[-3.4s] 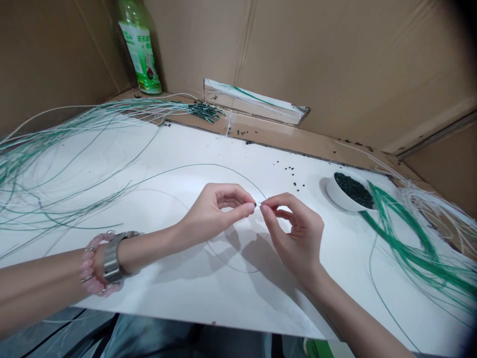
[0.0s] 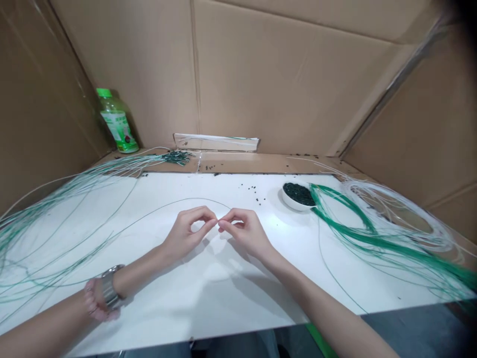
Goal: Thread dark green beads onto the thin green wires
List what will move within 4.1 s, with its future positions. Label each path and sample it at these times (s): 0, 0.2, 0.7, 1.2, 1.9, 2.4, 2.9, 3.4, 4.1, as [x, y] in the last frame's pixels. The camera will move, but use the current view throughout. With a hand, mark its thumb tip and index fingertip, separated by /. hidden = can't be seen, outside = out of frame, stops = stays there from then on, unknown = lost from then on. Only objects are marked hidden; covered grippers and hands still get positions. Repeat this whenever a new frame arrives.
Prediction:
thin green and white wire pair with beads: [173, 202] [174, 206] [185, 205] [175, 208] [167, 208] stops
left hand: [217, 222]/[215, 229] [223, 193]/[222, 201] [245, 184]/[244, 180] [238, 187]/[235, 190] [218, 224]/[219, 225] [218, 224]/[219, 227] [218, 227]/[219, 229] stops
right hand: [220, 222]/[220, 228] [227, 216]/[226, 220] [225, 222]/[222, 225] [238, 209]/[237, 212] [225, 229]/[223, 231] stops

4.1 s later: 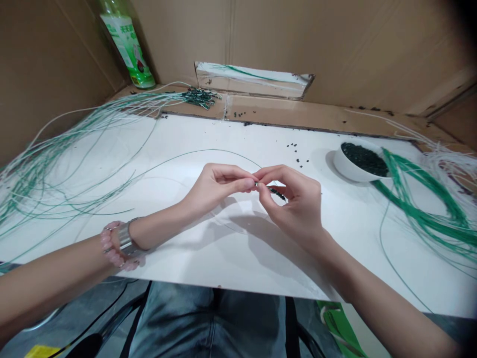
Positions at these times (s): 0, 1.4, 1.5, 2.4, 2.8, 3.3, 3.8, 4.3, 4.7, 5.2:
thin green and white wire pair with beads: [190, 152] [203, 150] [206, 148] [230, 144] [204, 135] hidden hidden hidden hidden hidden
left hand: [256, 184]/[259, 184] [251, 182]/[250, 191] [255, 178]/[253, 187] unknown
right hand: [262, 187]/[260, 190] [260, 182]/[255, 187] [264, 179]/[258, 184] [294, 157]/[288, 163] [304, 153]/[298, 159] unknown

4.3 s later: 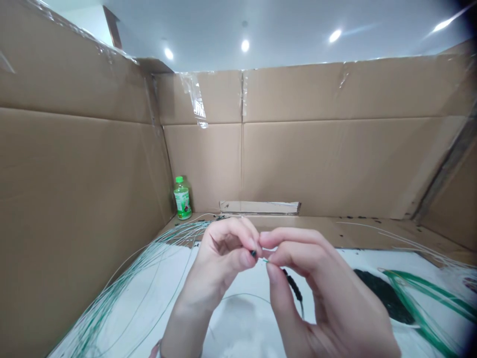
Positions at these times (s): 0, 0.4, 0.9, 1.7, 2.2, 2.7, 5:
thin green and white wire pair with beads: [233, 294] [233, 295] [228, 294] [228, 297] [238, 291] [250, 299] [332, 314]
dark green bead: [253, 253] [257, 259] [256, 259] [265, 263] [260, 263] [263, 266] hidden
left hand: [257, 255]/[252, 251] [261, 263]/[256, 256] [259, 263]/[254, 257] [269, 267]/[270, 264] [261, 271]/[267, 263] [254, 269]/[269, 272] unknown
right hand: [276, 260]/[267, 268] [278, 263]/[269, 272] [276, 260]/[267, 270] [279, 265]/[267, 272] [271, 265]/[272, 279] [269, 274]/[277, 284] [340, 252]/[350, 267]

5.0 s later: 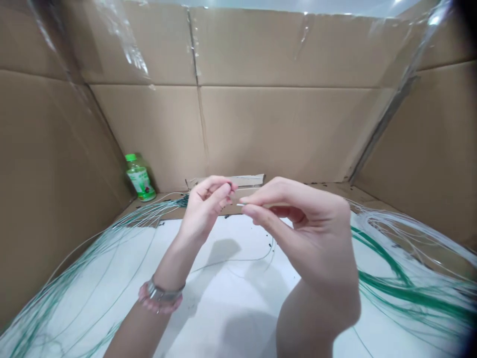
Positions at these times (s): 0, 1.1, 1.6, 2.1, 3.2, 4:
thin green and white wire pair with beads: [220, 263] [139, 268] [144, 267] [144, 268] [171, 261] [169, 259]
dark green bead: hidden [179, 217] [185, 216] [186, 217] [198, 226] [187, 226]
right hand: [245, 208]/[247, 219] [205, 221]/[192, 235] [212, 226]/[193, 236] [209, 224]/[195, 235] [220, 229]/[209, 239] [205, 230]/[200, 237]

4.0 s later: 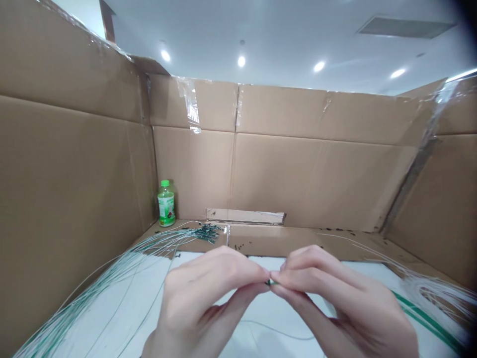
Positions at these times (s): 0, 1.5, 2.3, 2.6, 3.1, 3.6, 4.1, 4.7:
thin green and white wire pair with beads: [249, 320] [243, 312] [242, 310] [242, 308] [243, 308] [245, 309] [245, 335] outside
dark green bead: [268, 282] [259, 256] [260, 257] [259, 257] [259, 258] [261, 260] [264, 261] hidden
left hand: [258, 285]/[269, 289] [251, 255]/[256, 264] [251, 258]/[257, 266] [248, 259]/[255, 265] [249, 259]/[255, 266] [249, 263]/[258, 267] [250, 263]/[260, 265] [271, 282]/[277, 291]
right hand: [279, 288]/[284, 299] [278, 259]/[273, 271] [277, 265]/[271, 272] [277, 263]/[272, 270] [279, 264]/[273, 272] [278, 265]/[271, 274] [277, 267]/[273, 270] [285, 289]/[278, 298]

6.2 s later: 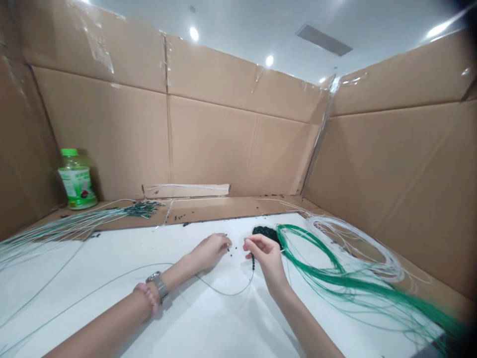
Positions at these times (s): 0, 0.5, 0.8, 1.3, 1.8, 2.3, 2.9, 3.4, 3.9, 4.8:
thin green and white wire pair with beads: [142, 266] [132, 273] [99, 284] [103, 271] [111, 267] [112, 267] [110, 268] stops
left hand: [226, 249]/[231, 253] [224, 244]/[222, 246] [189, 268]/[191, 269] [171, 295]/[172, 296] [175, 299]/[175, 297] [175, 298]/[175, 299] [174, 303]/[175, 302] [172, 302]/[173, 301] [171, 301]/[171, 301] [169, 297]/[168, 300]
right hand: [244, 240]/[244, 244] [240, 246]/[242, 251] [208, 248]/[211, 252] [180, 295]/[177, 300] [178, 300]/[177, 304] [177, 304]/[174, 309] [175, 299]/[176, 309] [172, 301]/[172, 314] [172, 299]/[173, 315] [173, 298]/[170, 312]

